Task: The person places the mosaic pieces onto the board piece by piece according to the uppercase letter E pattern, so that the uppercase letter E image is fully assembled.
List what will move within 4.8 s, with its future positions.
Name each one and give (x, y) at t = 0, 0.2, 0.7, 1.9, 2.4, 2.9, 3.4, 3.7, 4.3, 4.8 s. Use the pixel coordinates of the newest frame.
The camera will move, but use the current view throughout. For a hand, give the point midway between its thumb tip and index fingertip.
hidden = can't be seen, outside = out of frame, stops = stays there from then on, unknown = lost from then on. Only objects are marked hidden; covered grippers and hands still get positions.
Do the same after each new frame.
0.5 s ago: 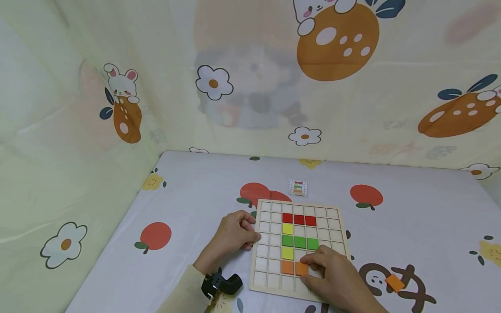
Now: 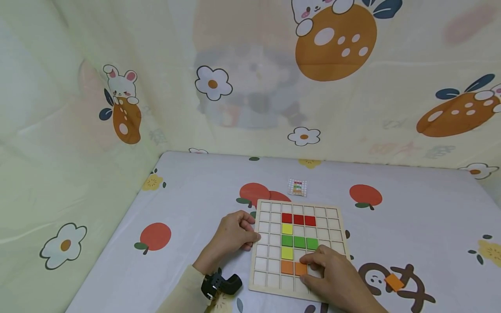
orange square mosaic tile: (395, 283) (395, 283) (395, 283) (388, 282) (377, 281) (364, 280) (360, 279) (363, 279) (359, 276) (346, 270)
right hand: (306, 267) (305, 267) (326, 262) (387, 277) (378, 272) (368, 277) (362, 272) (365, 274) (362, 271) (348, 268)

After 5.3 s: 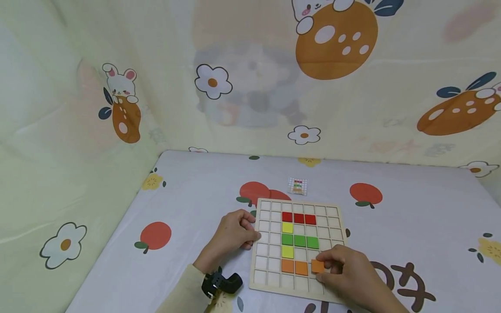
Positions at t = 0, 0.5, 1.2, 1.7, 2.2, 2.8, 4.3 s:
left hand: (267, 226) (267, 226) (267, 226) (267, 227) (267, 226) (267, 227) (260, 194)
right hand: (321, 264) (320, 267) (319, 267) (320, 268) (319, 268) (319, 268) (352, 225)

